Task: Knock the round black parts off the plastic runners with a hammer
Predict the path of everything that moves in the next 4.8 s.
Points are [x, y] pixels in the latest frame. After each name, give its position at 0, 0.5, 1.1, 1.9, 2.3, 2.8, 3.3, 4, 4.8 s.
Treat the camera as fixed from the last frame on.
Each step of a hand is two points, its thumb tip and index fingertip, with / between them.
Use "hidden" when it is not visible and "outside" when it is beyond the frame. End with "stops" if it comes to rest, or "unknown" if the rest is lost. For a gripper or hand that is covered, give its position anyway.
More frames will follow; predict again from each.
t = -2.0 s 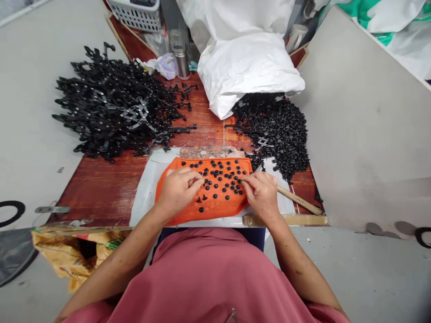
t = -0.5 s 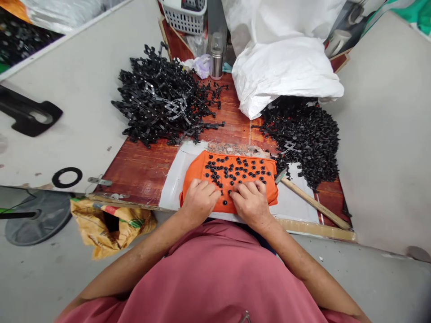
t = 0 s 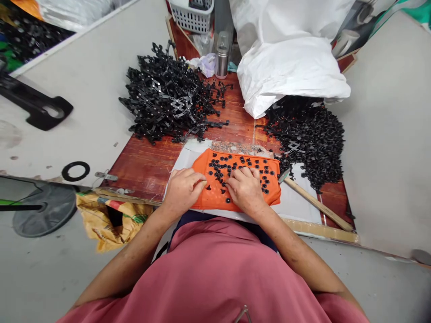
left hand: [204, 181]/[205, 183] [212, 186]/[208, 191] [209, 196]/[203, 188] [213, 176]/[212, 179] [211, 171]/[210, 173] [211, 172]/[211, 171] [209, 165]/[210, 164] [206, 153]/[209, 153] [212, 151]/[213, 153]
right hand: [227, 182]/[228, 185] [227, 180]/[228, 182] [229, 197]/[230, 199] [227, 173]/[225, 174] [219, 171]/[223, 176] [215, 176]/[220, 178] [220, 166]/[222, 169] [219, 160]/[219, 164] [226, 166]/[223, 166]

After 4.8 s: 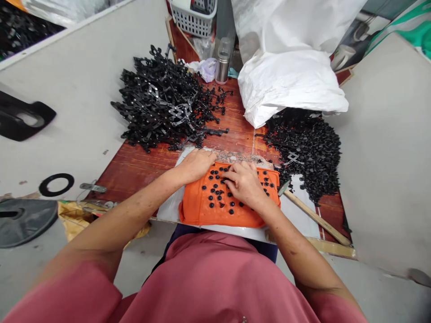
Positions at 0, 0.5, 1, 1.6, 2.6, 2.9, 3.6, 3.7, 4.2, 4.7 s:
left hand: [211, 161]/[212, 163] [212, 162]/[212, 162] [212, 164]/[208, 164] [212, 171]/[209, 174] [211, 204]/[210, 205] [211, 216]/[213, 212] [210, 215]/[210, 215] [210, 215]/[210, 215] [210, 215]/[210, 215] [208, 215]/[208, 218]
right hand: [226, 179]/[223, 178] [230, 181]/[230, 180] [231, 179]/[228, 182] [227, 176]/[226, 176] [231, 201]/[222, 197] [237, 196]/[228, 189] [225, 215]/[222, 211] [229, 216]/[226, 211] [242, 202]/[238, 194] [246, 191]/[242, 196]

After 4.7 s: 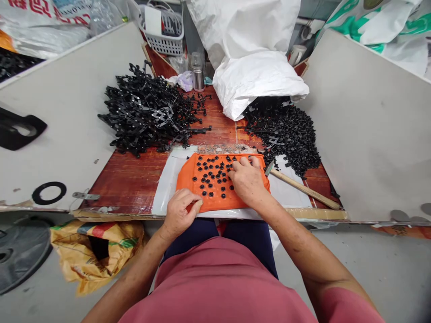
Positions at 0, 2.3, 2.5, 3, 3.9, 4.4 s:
black plastic lattice runner: hidden hidden hidden hidden [315, 143] [266, 172]
right hand: [233, 174]/[231, 180] [262, 116]/[263, 108] [268, 123]/[265, 114] [283, 133]/[284, 126] [310, 141]/[321, 122] [267, 162]/[257, 157]

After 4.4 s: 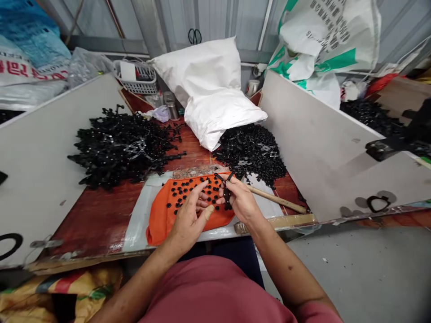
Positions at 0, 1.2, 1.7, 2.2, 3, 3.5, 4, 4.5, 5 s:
wooden-handled hammer: [271, 198] [267, 195] [271, 195] [247, 213] [238, 221] [230, 237] [230, 239] [222, 225] [218, 230]
black plastic lattice runner: [227, 189] [149, 233] hidden hidden [159, 234] [166, 232] stops
left hand: [211, 205]/[206, 184] [161, 234]/[154, 243] unknown
right hand: [225, 181]/[219, 177] [257, 199]/[254, 190] [276, 200]/[277, 197] [242, 220]/[243, 224] [225, 233]/[224, 229] [222, 243]/[216, 228] [222, 244]/[215, 230] [216, 232]/[206, 214] [210, 230]/[197, 214]

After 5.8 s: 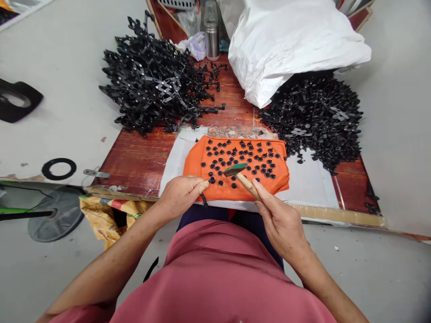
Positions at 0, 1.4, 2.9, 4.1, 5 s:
wooden-handled hammer: [258, 197] [250, 203] [257, 197] [249, 180] [243, 179]
black plastic lattice runner: [203, 193] [203, 194] [186, 171] [191, 163] [180, 175]
left hand: [207, 182]/[193, 195] [208, 184]/[201, 196] [193, 173]/[190, 176] [197, 164]/[195, 173] [175, 176]/[191, 175]
right hand: [260, 203]/[253, 181] [250, 205]/[237, 184] [259, 204]/[253, 183] [247, 185]/[237, 162] [233, 177]/[223, 161]

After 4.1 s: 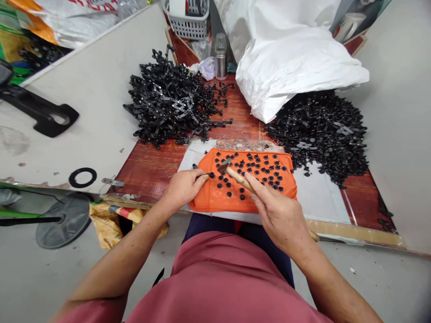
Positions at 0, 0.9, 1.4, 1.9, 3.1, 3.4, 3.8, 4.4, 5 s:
wooden-handled hammer: [258, 193] [251, 191] [253, 180] [257, 188] [261, 218] [260, 217] [263, 210] [259, 205] [285, 201]
black plastic lattice runner: [201, 174] [191, 186] [188, 179] [218, 187] [212, 195] [213, 195] stops
left hand: [207, 175]/[204, 183] [186, 186]/[201, 186] [189, 182]/[188, 183] [222, 192]/[227, 179] [217, 184]/[212, 183] [220, 184]/[214, 183] [220, 187]/[214, 184] [220, 189]/[214, 185] [218, 191]/[215, 186]
right hand: [256, 197]/[246, 175] [241, 189]/[232, 173] [251, 186]/[241, 167] [247, 193]/[243, 188] [260, 225]/[257, 227] [259, 225]/[255, 225] [267, 218]/[258, 197] [256, 207]/[245, 185] [283, 211]/[278, 191]

